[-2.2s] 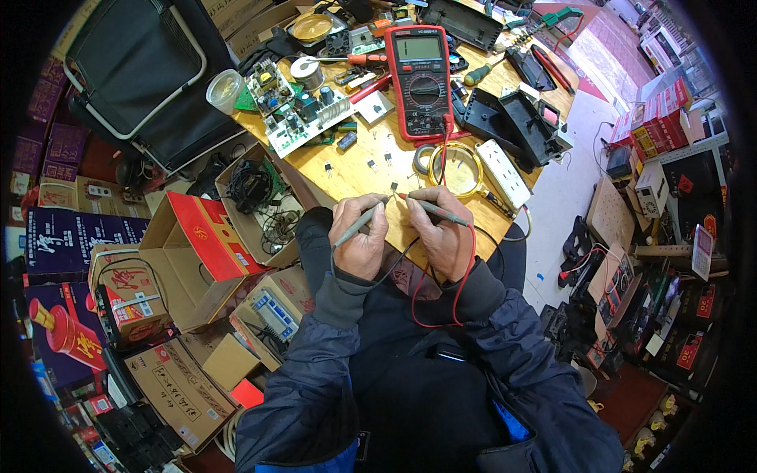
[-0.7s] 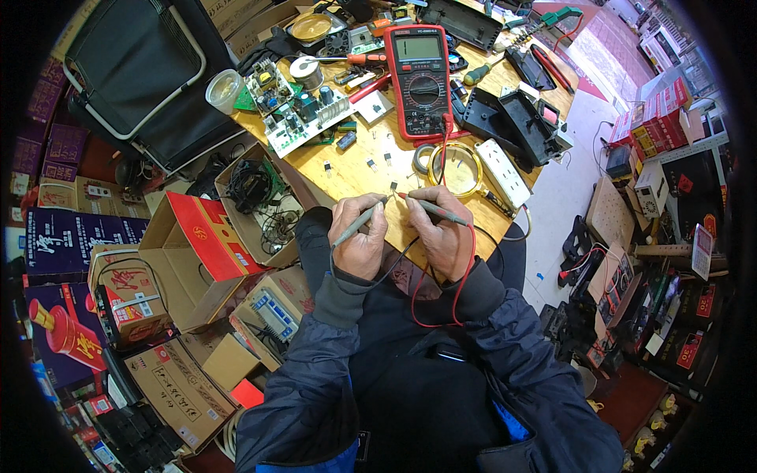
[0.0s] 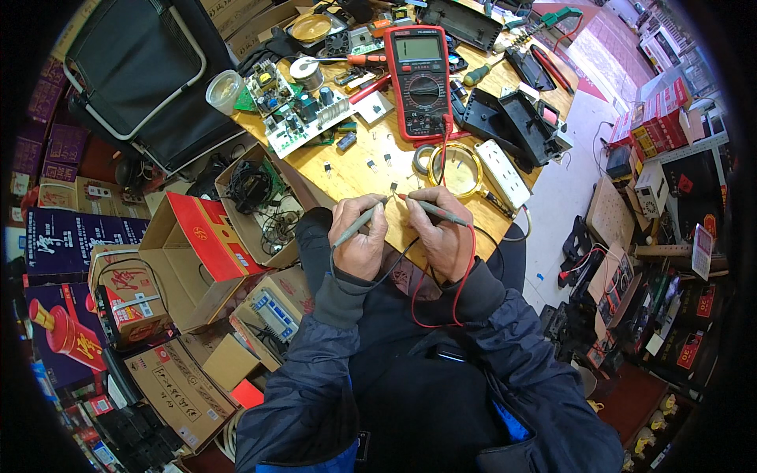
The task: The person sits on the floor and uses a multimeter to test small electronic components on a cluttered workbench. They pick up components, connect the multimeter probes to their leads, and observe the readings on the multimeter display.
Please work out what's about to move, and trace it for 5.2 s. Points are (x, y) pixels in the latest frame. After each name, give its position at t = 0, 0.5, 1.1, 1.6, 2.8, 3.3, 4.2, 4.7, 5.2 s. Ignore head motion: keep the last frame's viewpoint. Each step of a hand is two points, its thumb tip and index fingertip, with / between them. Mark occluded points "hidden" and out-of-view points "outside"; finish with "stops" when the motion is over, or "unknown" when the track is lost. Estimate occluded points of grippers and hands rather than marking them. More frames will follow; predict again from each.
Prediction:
grey multimeter probe with black lead: (356, 225) (350, 222) (337, 205) (347, 209) (353, 210) stops
left hand: (381, 210)/(377, 202) (373, 206)/(371, 199) (361, 188)/(358, 179) (371, 193)/(368, 186) (376, 197)/(375, 192) stops

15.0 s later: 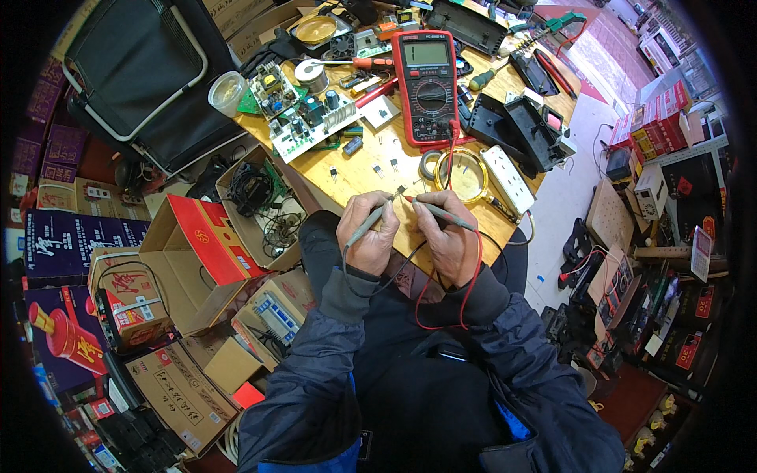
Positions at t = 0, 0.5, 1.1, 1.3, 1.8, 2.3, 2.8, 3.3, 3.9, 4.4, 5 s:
grey multimeter probe with black lead: (368, 222) (368, 222) (368, 222) (368, 222) (339, 222) (330, 221) (346, 222) stops
grey multimeter probe with red tip and lead: (440, 213) (440, 213) (440, 212) (440, 213) (451, 231) (407, 204) (533, 174) (506, 157) (506, 135) (485, 219) (428, 207)
left hand: (391, 207)/(384, 201) (390, 207)/(384, 199) (391, 207)/(384, 201) (390, 208)/(384, 200) (365, 201)/(363, 197) (353, 201)/(356, 195) (368, 206)/(367, 199) (373, 205)/(372, 197) (373, 206)/(372, 199) (369, 199)/(369, 195) (368, 200)/(367, 192)
right hand: (414, 209)/(418, 201) (415, 209)/(418, 202) (414, 208)/(417, 201) (414, 209)/(417, 202) (420, 207)/(416, 187) (408, 203)/(402, 189) (522, 164)/(527, 148) (498, 150)/(497, 129) (502, 126)/(496, 107) (460, 200)/(455, 179) (413, 200)/(407, 178)

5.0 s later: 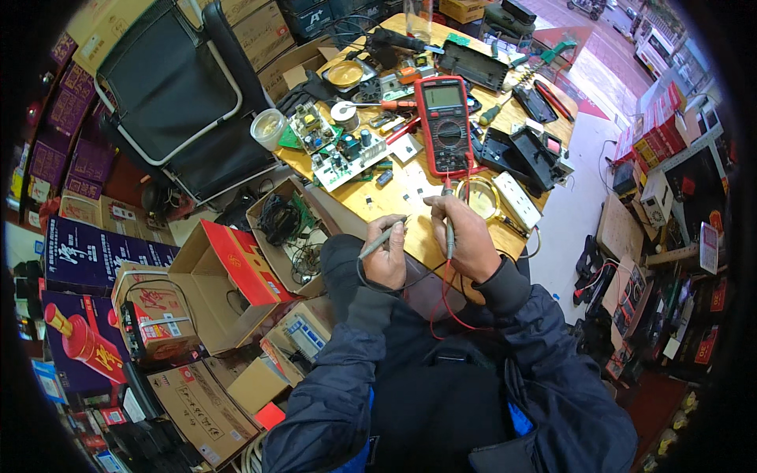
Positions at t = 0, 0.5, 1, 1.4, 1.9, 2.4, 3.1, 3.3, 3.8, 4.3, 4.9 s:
grey multimeter probe with black lead: (378, 241) (374, 240) (374, 244) (378, 244) (382, 244) (380, 243) (385, 243) (386, 242) (389, 243) (393, 246) (394, 247)
grey multimeter probe with red tip and lead: (450, 228) (431, 234) (441, 245) (457, 247) (465, 238) (461, 235) stops
small black transistor: (406, 196) (410, 206) (413, 214) stops
left hand: (398, 225)/(396, 218) (391, 223)/(390, 217) (395, 228)/(394, 221) (398, 228)/(395, 223) (404, 230)/(397, 222) (404, 229)/(397, 222) (406, 228)/(400, 223) (407, 228)/(401, 222) stops
right hand: (437, 223)/(431, 204) (423, 233)/(419, 214) (428, 247)/(424, 223) (435, 234)/(431, 215) (438, 228)/(434, 213) (435, 227)/(439, 221) (436, 230)/(437, 224) (437, 228)/(437, 222) (435, 227)/(442, 224) (434, 228)/(438, 223) (433, 228)/(436, 224)

